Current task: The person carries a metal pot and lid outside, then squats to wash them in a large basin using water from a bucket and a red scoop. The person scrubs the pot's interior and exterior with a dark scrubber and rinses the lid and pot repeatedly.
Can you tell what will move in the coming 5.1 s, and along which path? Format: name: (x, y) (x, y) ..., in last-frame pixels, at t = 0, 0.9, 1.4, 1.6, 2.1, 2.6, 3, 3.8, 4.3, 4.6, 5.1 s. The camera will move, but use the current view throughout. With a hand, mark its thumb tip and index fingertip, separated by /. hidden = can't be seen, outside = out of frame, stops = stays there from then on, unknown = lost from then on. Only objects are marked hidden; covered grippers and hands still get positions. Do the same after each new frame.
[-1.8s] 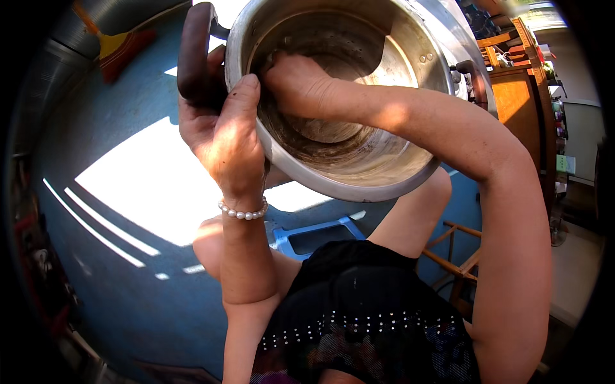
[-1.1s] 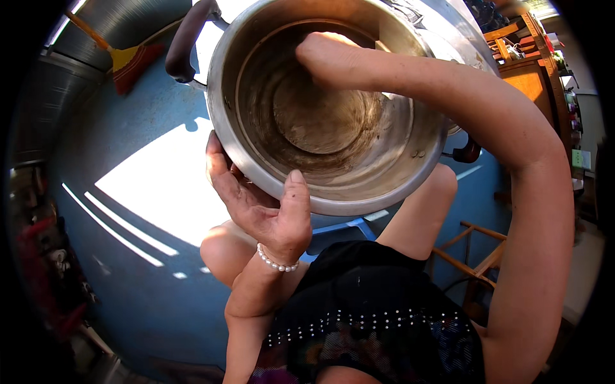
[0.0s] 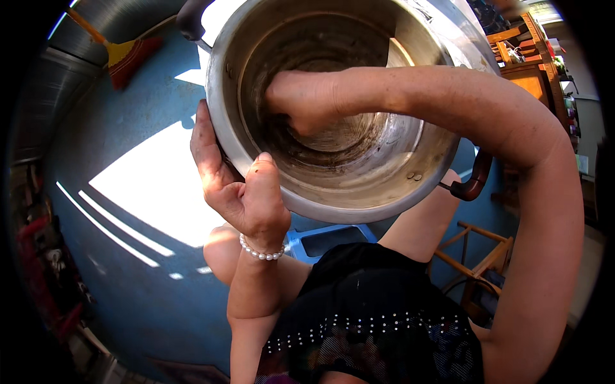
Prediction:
metal pot with brown handles: (332, 101) (331, 103) (341, 103) (353, 100) (338, 83) (328, 78) (324, 107) (116, 146) (125, 218) (146, 238) (139, 300)
dark scrubber: (274, 119) hidden hidden hidden (320, 144) (320, 144) (325, 143) hidden hidden hidden hidden
dark gray rag: hidden (481, 84) (481, 84) (481, 84) (481, 84) (481, 84) (481, 84) (479, 56) (452, 16) (482, 88) (337, 84)
left hand: (262, 157)/(210, 103) (261, 157)/(218, 101) (257, 155)/(213, 102) (263, 143)/(222, 100) (246, 116)/(242, 104) (253, 114)/(229, 103) (243, 165)/(234, 126) (108, 239)/(110, 231) (139, 308)/(146, 302) (155, 325)/(156, 306) (156, 365)/(158, 352)
right hand: (294, 119)/(271, 117) (335, 175)/(325, 172) (364, 164)/(350, 164) (351, 127)/(340, 113) (406, 262)/(411, 251) (464, 128)/(465, 118) (467, 90)/(469, 67) (467, 52)/(483, 56) (444, 24)/(447, 15) (483, 92)/(482, 92) (324, 95)/(340, 79)

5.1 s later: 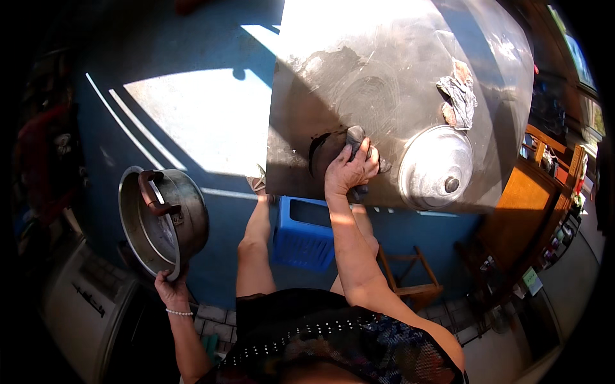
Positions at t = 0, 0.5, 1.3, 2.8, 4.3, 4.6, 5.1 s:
metal pot with brown handles: (163, 221) (180, 208) (283, 185) (60, 181) hidden hidden hidden
metal lid with black knob: (436, 167) (436, 167) (440, 169) (50, 175) hidden hidden hidden
dark gray rag: (358, 150) (345, 171) (268, 181) hidden hidden hidden hidden
left hand: (165, 272)/(166, 261) (177, 262)/(176, 252) (230, 242)/(223, 216) (75, 231)/(71, 217) unknown
right hand: (348, 146)/(366, 139) (333, 196)/(322, 186) (445, 178)/(468, 163) unknown

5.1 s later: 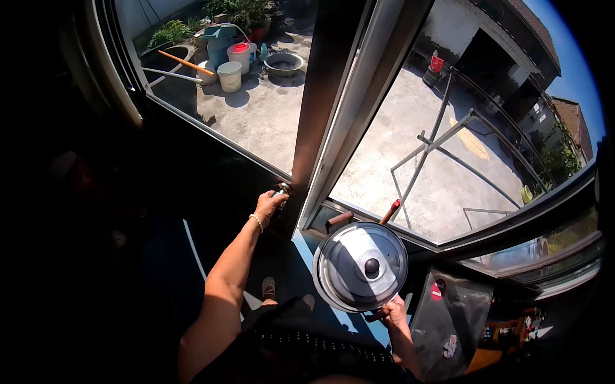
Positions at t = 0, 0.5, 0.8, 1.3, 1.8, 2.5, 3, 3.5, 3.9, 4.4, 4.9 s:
metal pot with brown handles: (359, 270) (296, 244) (249, 198) (255, 120) (282, 94) (277, 72) (281, 62) (270, 52) (269, 38) (267, 36) (260, 49)
metal lid with black knob: (362, 266) (299, 239) (252, 192) (258, 114) (286, 88) (279, 67) (283, 58) (269, 50) (268, 34) (268, 31) (260, 44)
metal and glass door: (221, 144) (152, 195) (137, 193) (141, 181) (141, 181) (141, 181) (141, 181) (141, 181) hidden hidden hidden
left hand: (288, 197)/(283, 198) (209, 299)/(196, 286) (164, 315)/(166, 310) (146, 251)/(154, 251) (168, 171)/(175, 177) (207, 140)/(211, 149) (226, 131)/(229, 142) (236, 119)/(237, 130) (255, 58)/(254, 62) (259, 62)/(258, 62) (254, 71)/(251, 71)
right hand: (385, 305)/(381, 290) (337, 269)/(328, 258) (288, 220)/(281, 214) (279, 137)/(274, 135) (296, 102)/(294, 104) (290, 73)/(287, 75) (295, 63)/(292, 65) (284, 54)/(281, 56) (284, 49)/(280, 50) (280, 46)/(276, 47) (271, 57)/(268, 58)

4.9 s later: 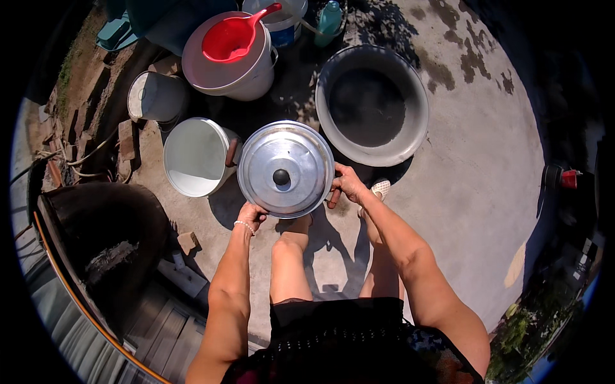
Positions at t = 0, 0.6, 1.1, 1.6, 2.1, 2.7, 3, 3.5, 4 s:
metal pot with brown handles: (285, 171) (279, 153) stops
metal lid with black knob: (284, 170) (276, 152) stops
large metal basin: (371, 106) (371, 106) (380, 98) (375, 107) (382, 96) (386, 90) (383, 99) (395, 88) (420, 32)
left hand: (267, 212)/(260, 201) (255, 187)/(251, 180) (241, 195)/(234, 189) (289, 137)/(290, 131) (338, 94)/(333, 94) (341, 97)/(342, 96) (346, 116)/(346, 114) (386, 76)/(385, 78) (313, 77)/(311, 76)
right hand: (334, 187)/(322, 168) (341, 165)/(338, 141) (381, 146)/(375, 129) (369, 161)/(362, 145) (378, 133)/(372, 122) (388, 131)/(383, 128) (390, 146)/(389, 141) (425, 109)/(425, 106) (466, 16)/(466, 14)

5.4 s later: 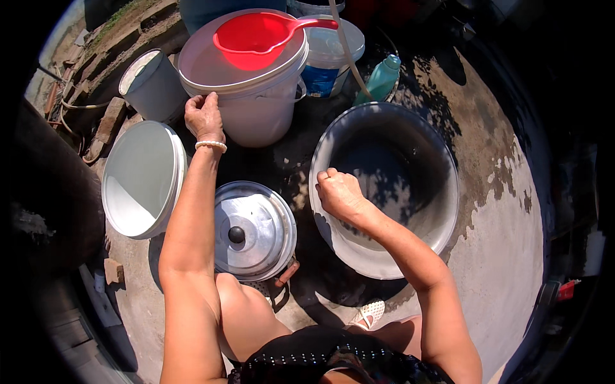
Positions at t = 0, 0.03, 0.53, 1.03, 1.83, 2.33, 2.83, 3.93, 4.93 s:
metal pot with brown handles: (250, 233) (250, 233) (250, 233) (250, 233) (255, 241) (257, 222) (412, 180) (384, 172) (378, 173)
metal lid with black knob: (246, 231) (246, 231) (246, 231) (246, 231) (256, 241) (251, 218) (415, 183) (387, 207) (387, 207)
red plastic scoop: (253, 39) (253, 39) (262, 38) (260, 42) (269, 41) (449, 139) (483, 186) (461, 144) (243, 55)
left hand: (212, 93)/(204, 96) (209, 93)/(202, 96) (221, 83)/(214, 93) (239, 176)/(227, 163) (226, 205)/(226, 192) (184, 160)/(181, 146) (381, 134)/(378, 124) (346, 163)/(342, 154) (362, 171)/(355, 163)
right hand: (323, 187)/(323, 178) (321, 160)/(319, 150) (320, 33)/(321, 33) (303, 41)/(291, 29) (325, 47)/(328, 55) (485, 185)/(481, 189) (494, 220)/(493, 225) (486, 191)/(489, 189) (271, 56)/(271, 51)

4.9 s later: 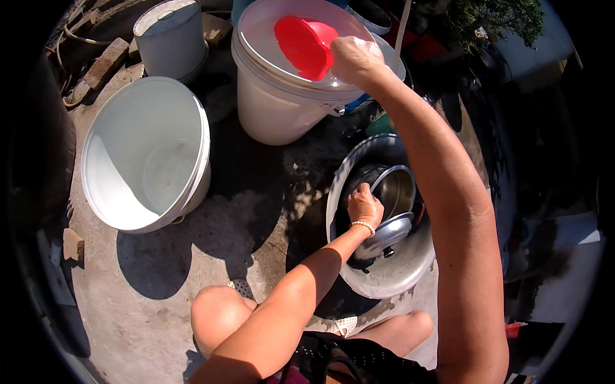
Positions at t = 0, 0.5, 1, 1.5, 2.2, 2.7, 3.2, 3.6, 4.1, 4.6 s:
metal pot with brown handles: (384, 202) (383, 200) (388, 197) (391, 203) (394, 203) (394, 200) (384, 198) (385, 196) (393, 198) (399, 205)
red plastic scoop: (306, 46) (287, 42) (378, 60) (456, 196) (470, 173) (373, 39) (302, 49) (292, 38) (448, 107) (452, 231)
left hand: (372, 197)/(367, 187) (375, 196)/(370, 191) (367, 189)/(364, 181) (359, 186)/(357, 176) (358, 185)/(356, 176) (371, 189)/(368, 181) (375, 193)/(371, 186) (375, 193)/(371, 185) (371, 188)/(367, 179) (370, 184)/(359, 165)
right hand: (342, 63)/(340, 57) (325, 48)/(325, 53) (435, 96)/(429, 96) (476, 234)/(473, 237) (478, 230)/(483, 221) (424, 91)/(426, 82) (330, 63)/(332, 60) (326, 48)/(328, 51) (489, 152)/(484, 157) (462, 267)/(459, 271)

